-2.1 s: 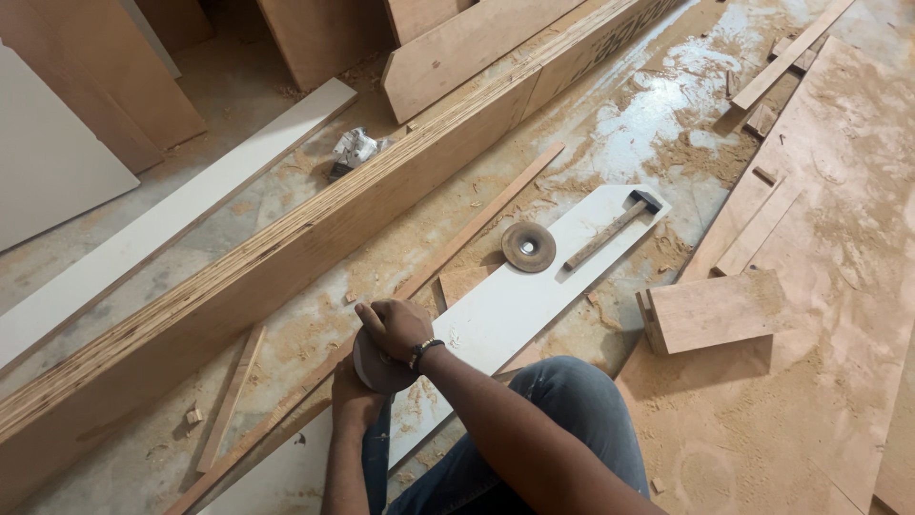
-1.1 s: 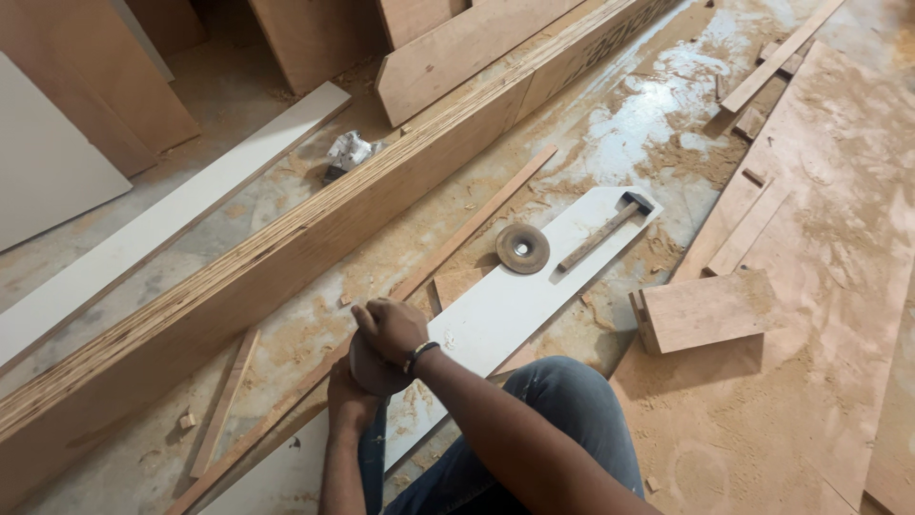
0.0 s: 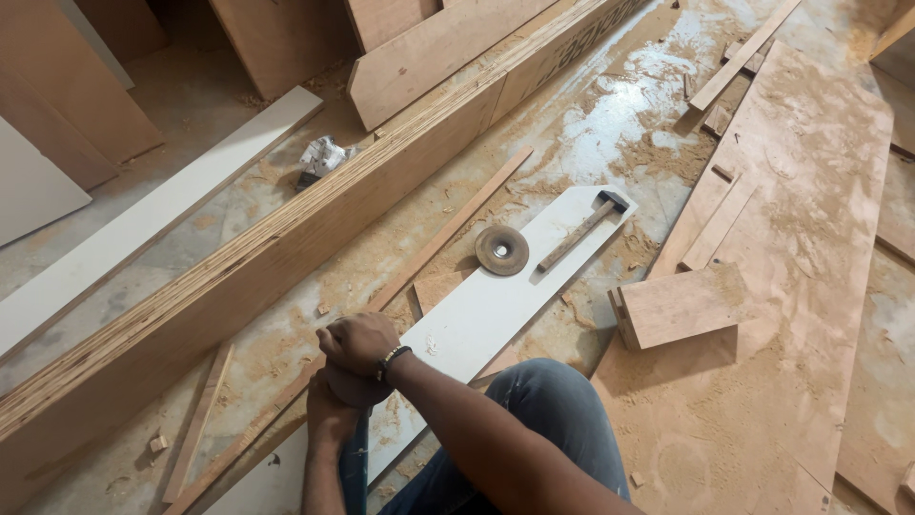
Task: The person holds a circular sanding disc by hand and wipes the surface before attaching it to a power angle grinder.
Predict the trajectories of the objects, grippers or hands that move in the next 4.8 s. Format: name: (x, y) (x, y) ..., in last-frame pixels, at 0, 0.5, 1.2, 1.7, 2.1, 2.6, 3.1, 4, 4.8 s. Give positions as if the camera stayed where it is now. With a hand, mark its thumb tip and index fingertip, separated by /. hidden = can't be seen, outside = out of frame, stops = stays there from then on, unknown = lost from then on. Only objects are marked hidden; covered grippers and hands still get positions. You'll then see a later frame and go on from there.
dark brown sanding disc: (356, 382) (365, 368) (360, 380) (375, 366) (353, 380) (358, 385) (361, 381) stops
left hand: (374, 385)/(360, 384) (372, 383)/(352, 363) (368, 375)/(350, 375) (369, 373)/(352, 348) (369, 381)/(350, 368) (372, 375)/(348, 351) (369, 384)/(346, 369) stops
right hand: (321, 331)/(342, 352) (367, 307)/(370, 325) (310, 342)/(342, 350) (356, 297)/(369, 322) (321, 330)/(333, 331) (300, 371)/(337, 363) (328, 318)/(352, 345) (319, 344)/(347, 348) (310, 337)/(330, 332)

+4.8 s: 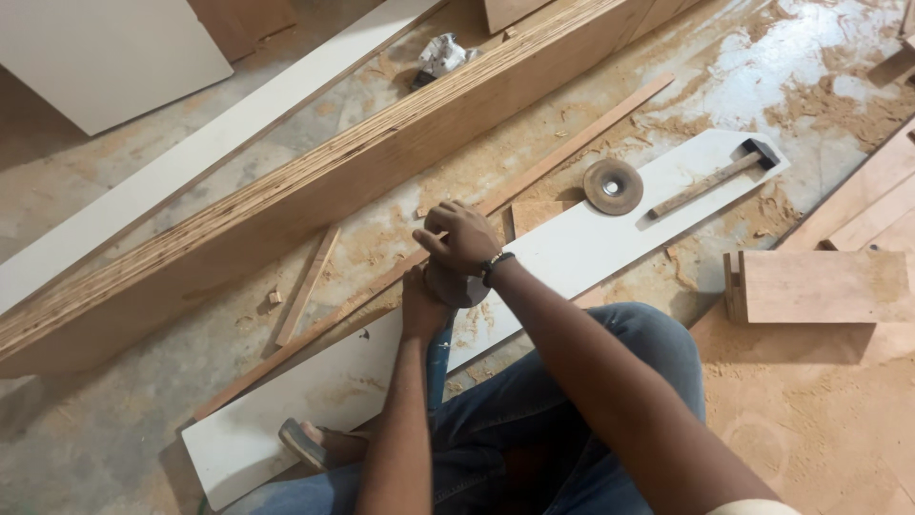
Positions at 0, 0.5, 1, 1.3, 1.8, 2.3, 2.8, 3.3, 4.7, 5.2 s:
blue angle grinder: (442, 336) (437, 334) (433, 343) (427, 340) (423, 342) (424, 343) (428, 349) (441, 334) stops
dark brown sanding disc: (456, 283) (450, 284) (454, 278) (446, 271) (439, 270) (439, 271) (437, 280) (454, 295) stops
left hand: (464, 288)/(444, 271) (454, 279)/(438, 272) (458, 297)/(441, 276) (447, 299)/(429, 282) (445, 300)/(432, 286) (448, 301)/(434, 287) (448, 301)/(433, 277) (461, 292)/(434, 269) (459, 295)/(442, 278) (453, 291)/(438, 284)
right hand: (416, 234)/(433, 235) (419, 239)/(438, 254) (441, 223)/(455, 218) (455, 268)/(471, 260) (455, 261)/(455, 255) (459, 268)/(459, 249) (446, 276)/(454, 242) (411, 272)/(436, 266) (419, 257)/(433, 253) (415, 252)/(429, 257)

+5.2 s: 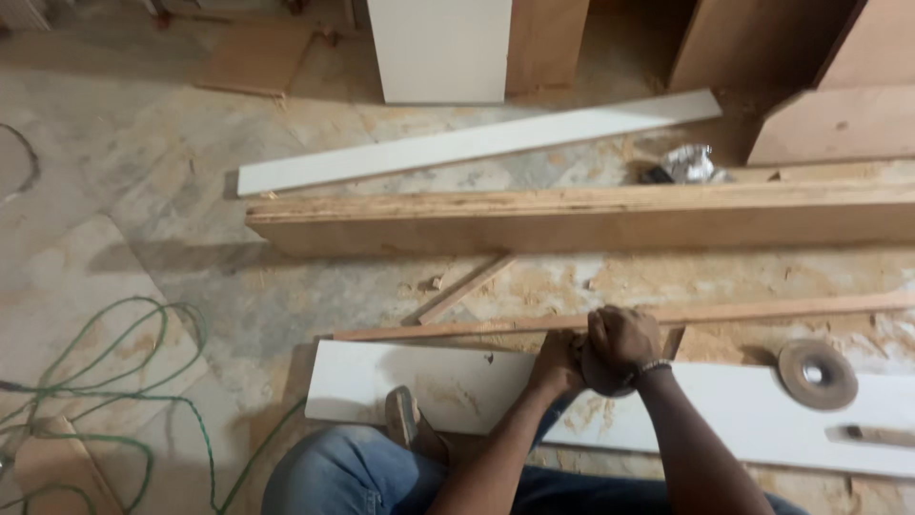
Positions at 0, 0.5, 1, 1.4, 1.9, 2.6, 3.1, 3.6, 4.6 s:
dark brown sanding disc: (605, 369) (617, 369) (605, 346) (600, 348) (602, 343) (601, 344) (606, 345) (613, 345) (615, 346)
right hand: (592, 312)/(599, 324) (616, 314)/(620, 323) (617, 345)/(625, 346) (617, 341)/(620, 345) (579, 368)/(610, 300) (626, 325)/(629, 336) (627, 323)/(632, 319) (623, 322)/(634, 316) (596, 346)/(631, 296)

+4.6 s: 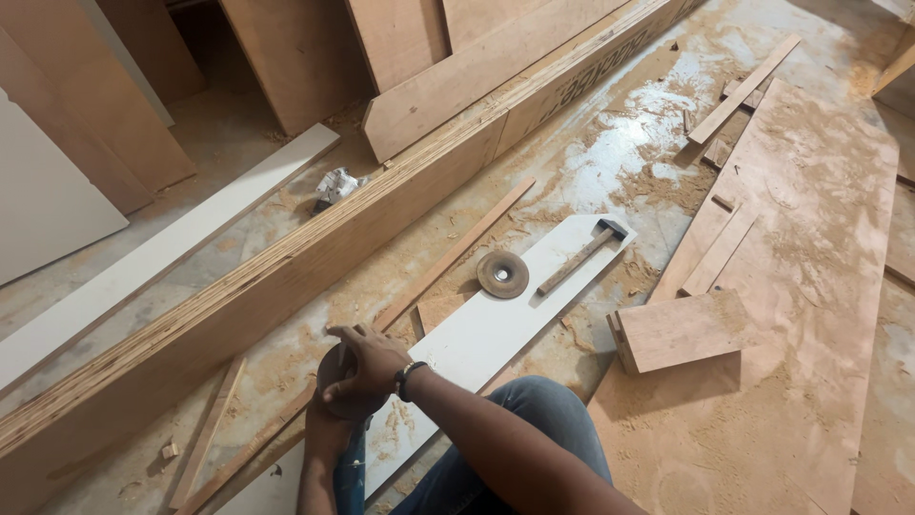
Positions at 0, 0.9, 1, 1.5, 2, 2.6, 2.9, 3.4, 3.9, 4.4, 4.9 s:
blue angle grinder: (352, 443) (347, 455) (347, 457) (340, 463) (342, 462) (346, 446) (329, 446) (230, 397) (334, 380) (354, 388) (376, 374)
dark brown sanding disc: (347, 381) (349, 380) (351, 381) (351, 382) (353, 382) (339, 380) (357, 382) (260, 311) (275, 306) (313, 286) (372, 271)
left hand: (367, 402)/(353, 381) (365, 405)/(334, 392) (365, 408)/(337, 395) (362, 408)/(335, 391) (362, 408)/(339, 392) (373, 471)/(325, 458) (323, 489)/(297, 462) (246, 450)/(195, 441) (375, 475)/(329, 447) (366, 502)/(329, 445) (310, 506)/(258, 480)
right hand: (329, 396)/(331, 331) (334, 371)/(346, 322) (340, 358)/(351, 323) (362, 376)/(362, 347) (364, 377)/(368, 360) (359, 373)/(370, 377) (380, 417)/(394, 413) (318, 479)/(299, 448) (325, 376)/(307, 369) (360, 336)/(335, 344) (401, 329)/(372, 328)

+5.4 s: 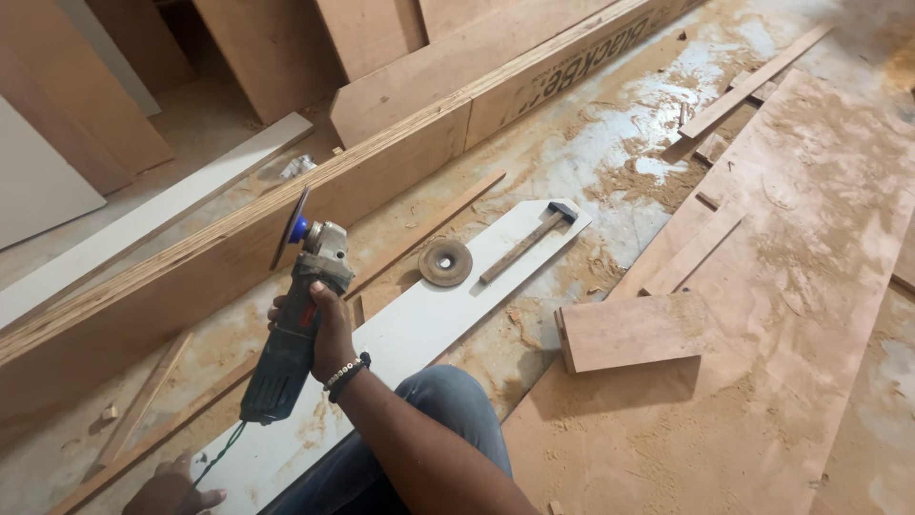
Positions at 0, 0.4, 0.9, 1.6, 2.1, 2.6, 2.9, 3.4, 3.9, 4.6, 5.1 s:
blue angle grinder: (299, 326) (300, 320) (285, 325) (288, 329) (294, 329) (276, 345) (281, 377) (248, 339) (256, 347) (229, 355) (219, 355)
dark brown sanding disc: (289, 227) (296, 229) (256, 245) (264, 249) (281, 245) (224, 253) (180, 303) (137, 313) (133, 317) (111, 326) (113, 326)
left hand: (232, 479)/(190, 464) (215, 476)/(182, 465) (227, 468)/(200, 458) (221, 462)/(190, 451) (237, 402)/(231, 404) (173, 325)/(159, 311) (231, 353)/(116, 298) (175, 353)/(74, 312) (111, 343)/(39, 306) (85, 349)/(35, 297) (32, 354)/(62, 285)
right hand: (320, 286)/(296, 286) (320, 282)/(303, 282) (287, 290)/(279, 294) (294, 292)/(286, 296) (308, 292)/(296, 294) (291, 297)/(252, 307) (278, 320)/(239, 316) (249, 342)/(226, 324) (249, 361)/(244, 323) (221, 377)/(223, 320) (206, 379)/(205, 338)

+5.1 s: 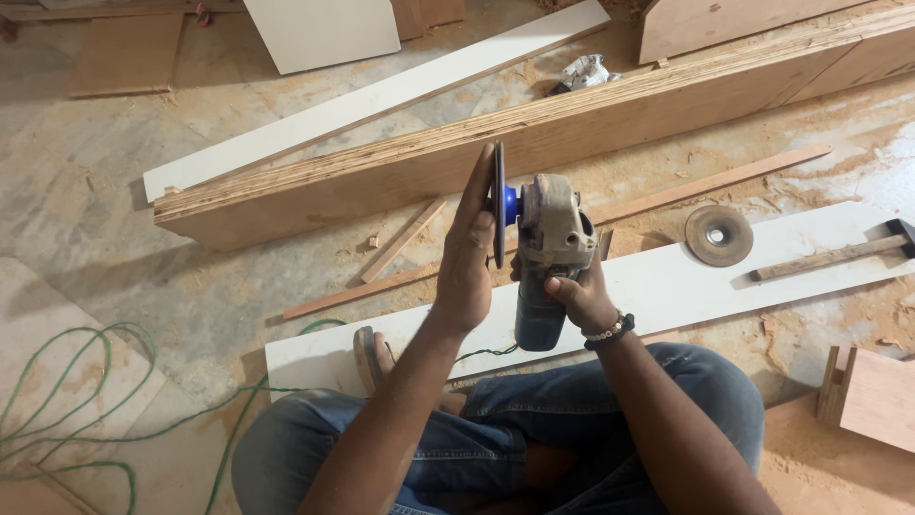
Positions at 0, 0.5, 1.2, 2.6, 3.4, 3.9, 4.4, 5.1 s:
blue angle grinder: (550, 262) (557, 270) (562, 306) (572, 299) (557, 284) (558, 278) (563, 272) (529, 280)
dark brown sanding disc: (499, 205) (520, 205) (547, 199) (572, 184) (555, 185) (536, 195) (529, 196) (480, 218)
left hand: (479, 216)/(486, 153) (527, 264)/(515, 178) (561, 258)/(454, 158) (559, 228)/(550, 232) (540, 236)/(494, 176) (548, 244)/(509, 172) (536, 245)/(513, 170) (455, 201)/(465, 159)
right hand: (547, 283)/(530, 236) (570, 280)/(540, 233) (623, 252)/(545, 262) (631, 228)/(553, 257) (592, 262)/(539, 243) (569, 275)/(538, 244) (545, 282)/(535, 252) (510, 298)/(510, 271)

